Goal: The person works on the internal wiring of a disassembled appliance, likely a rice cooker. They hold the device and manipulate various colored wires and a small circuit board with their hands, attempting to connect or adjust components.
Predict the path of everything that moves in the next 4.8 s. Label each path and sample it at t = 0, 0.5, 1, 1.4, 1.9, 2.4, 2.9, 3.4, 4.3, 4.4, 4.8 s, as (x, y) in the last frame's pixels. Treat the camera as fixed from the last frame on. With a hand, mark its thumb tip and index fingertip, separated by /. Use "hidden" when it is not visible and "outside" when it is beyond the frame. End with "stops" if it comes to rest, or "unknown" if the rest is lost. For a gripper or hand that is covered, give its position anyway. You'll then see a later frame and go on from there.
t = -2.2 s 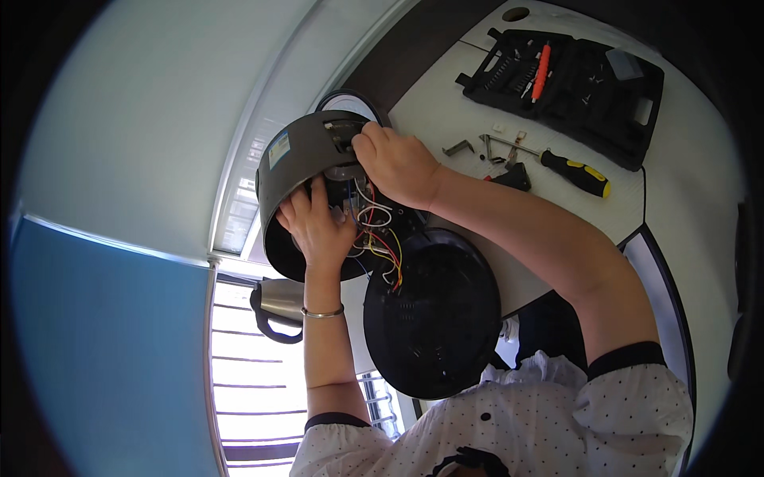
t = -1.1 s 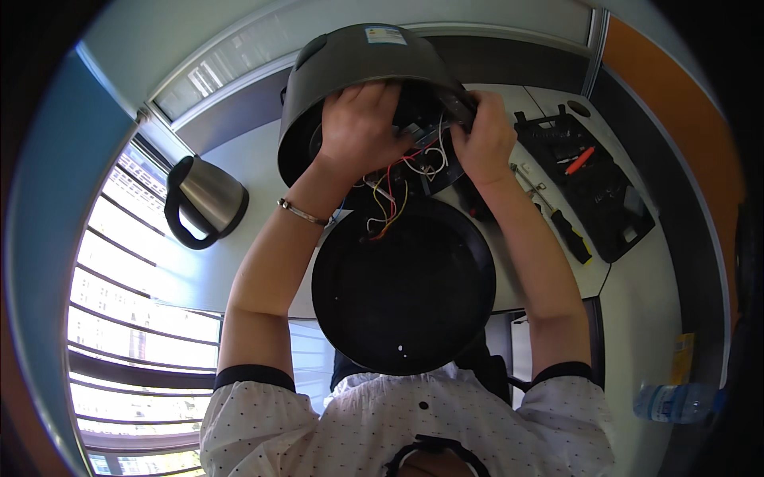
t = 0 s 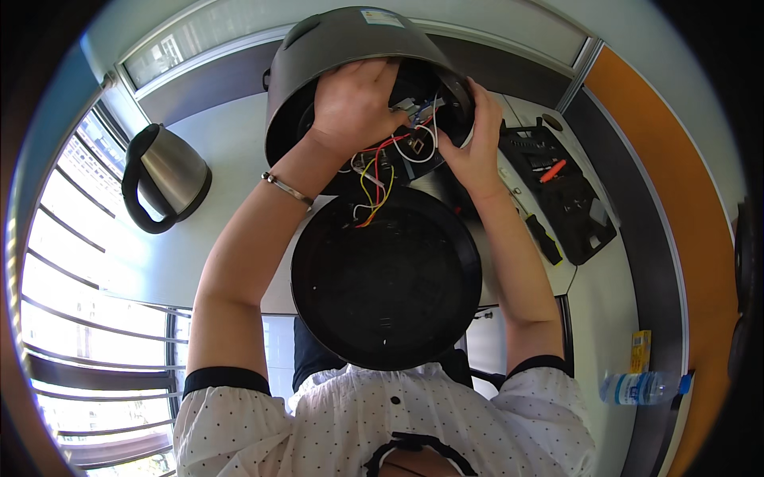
grey rice cooker body with wiring: (368, 98) (368, 98) (368, 101) (370, 101) (385, 107) (387, 109) (382, 105) (380, 97) stops
left hand: (400, 109)/(401, 58) (397, 107)/(398, 60) (394, 105)/(398, 59) (379, 99)/(389, 51) (387, 96)/(387, 49) (390, 100)/(382, 49) (389, 96)/(392, 51) (386, 98)/(396, 51) (380, 100)/(384, 54) (380, 100)/(382, 54) (374, 100)/(373, 55)
right hand: (434, 128)/(470, 81) (410, 125)/(468, 80) (409, 126)/(468, 81) (404, 125)/(468, 82) (421, 130)/(472, 94) (432, 129)/(474, 90) (446, 137)/(475, 98) stops

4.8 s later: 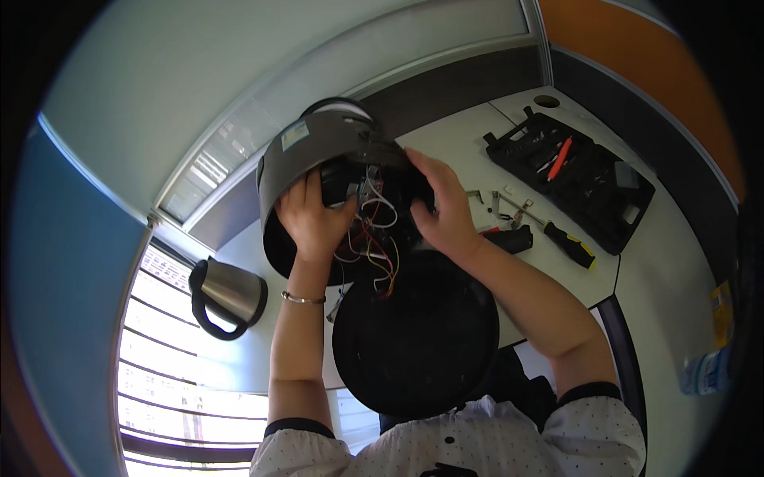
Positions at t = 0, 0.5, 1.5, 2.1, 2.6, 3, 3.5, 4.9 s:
grey rice cooker body with wiring: (344, 188) (336, 196) (336, 195) (338, 203) stops
left hand: (347, 193)/(319, 161) (348, 193)/(320, 160) (361, 189)/(324, 158) (342, 189)/(310, 161) stops
right hand: (421, 198)/(414, 153) (418, 186)/(408, 146) (399, 171)/(409, 133) (391, 203)/(388, 192) (377, 194)/(376, 178) (377, 194)/(374, 185) (385, 192)/(373, 181) (377, 194)/(373, 180)

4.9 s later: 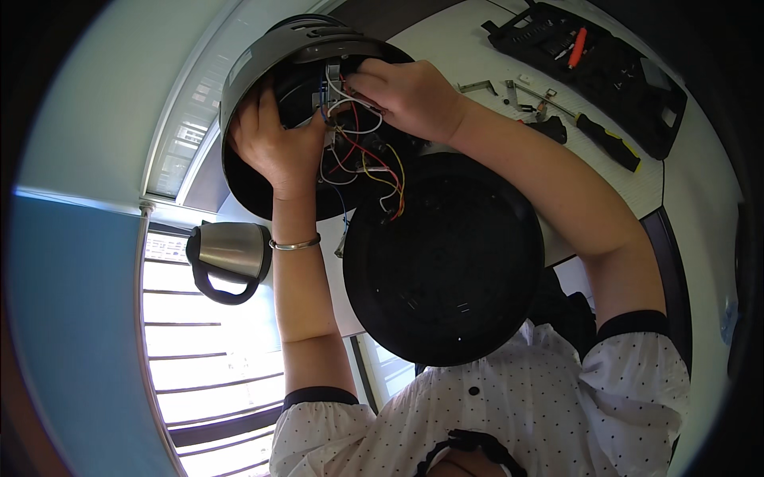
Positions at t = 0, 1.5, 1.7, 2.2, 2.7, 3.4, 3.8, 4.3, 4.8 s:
right hand: (362, 98)/(352, 82) (359, 96)/(351, 89) (358, 97)/(353, 92) (356, 102)/(351, 99) (357, 96)/(359, 87) (350, 97)/(365, 92) (344, 90)/(362, 98) (349, 84)/(364, 92) (356, 87)/(367, 84)

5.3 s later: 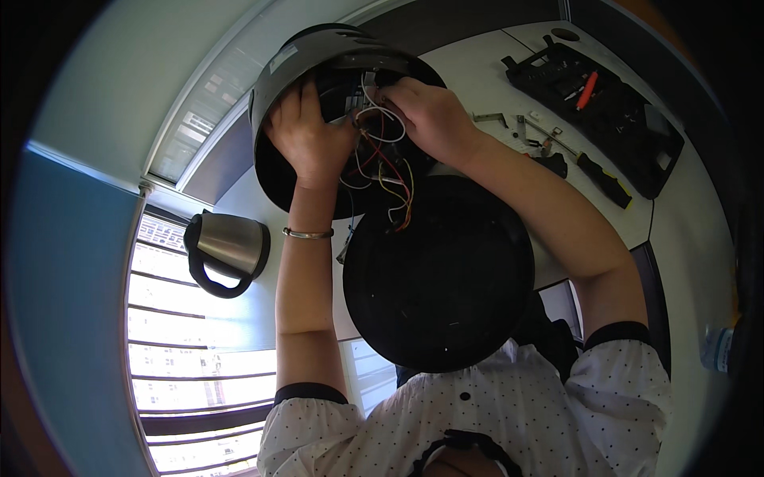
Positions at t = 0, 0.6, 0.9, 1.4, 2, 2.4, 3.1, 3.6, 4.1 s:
left hand: (355, 107)/(314, 73) (354, 108)/(314, 74) (352, 109)/(314, 74) (354, 109)/(315, 74) (355, 108)/(315, 74) (359, 105)/(322, 69) (374, 101)/(327, 65) (365, 98)/(332, 64) (363, 99)/(329, 64)
right hand: (390, 106)/(388, 97) (392, 106)/(388, 93) (394, 107)/(389, 93) (385, 104)/(393, 103) (379, 95)/(392, 109) (383, 93)/(394, 105) (391, 88)/(403, 91) (397, 86)/(409, 95) (395, 91)/(402, 105)

